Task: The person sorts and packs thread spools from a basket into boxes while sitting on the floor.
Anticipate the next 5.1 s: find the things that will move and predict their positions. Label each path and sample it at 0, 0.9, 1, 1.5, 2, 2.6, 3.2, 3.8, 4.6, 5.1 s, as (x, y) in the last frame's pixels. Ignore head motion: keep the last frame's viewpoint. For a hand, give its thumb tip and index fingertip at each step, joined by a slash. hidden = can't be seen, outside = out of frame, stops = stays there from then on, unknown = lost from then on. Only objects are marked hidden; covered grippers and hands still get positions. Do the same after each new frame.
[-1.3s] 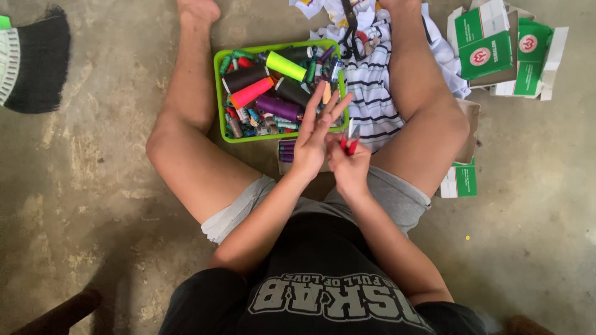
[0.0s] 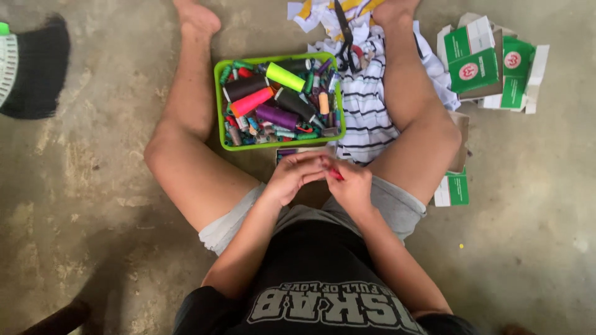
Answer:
red thread snips: (334, 173) (363, 118) stops
left hand: (319, 160)/(326, 153) (345, 174)/(349, 165) (347, 176)/(357, 165) (359, 197)/(368, 177) (302, 130)/(307, 114) (358, 176)/(360, 174) (348, 160)/(343, 147) (305, 152)/(310, 149) (327, 178)/(339, 146) (314, 179)/(328, 152)
right hand: (327, 162)/(326, 162) (354, 139)/(325, 138) (354, 143)/(314, 139) (404, 129)/(363, 111) (343, 154)/(317, 138) (395, 129)/(376, 132) (375, 147)/(346, 121) (351, 151)/(339, 142) (336, 173)/(330, 170) (340, 181)/(342, 180)

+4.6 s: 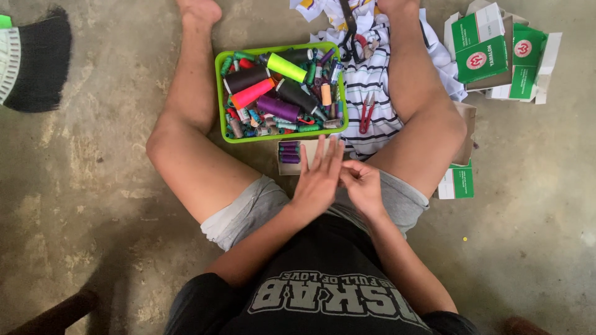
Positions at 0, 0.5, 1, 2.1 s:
left hand: (329, 174)/(342, 142) (317, 175)/(331, 148) (320, 175)/(330, 155) (260, 149)/(256, 140)
right hand: (339, 169)/(333, 166) (343, 177)/(345, 176) (515, 145)/(543, 145) (357, 161)/(329, 157)

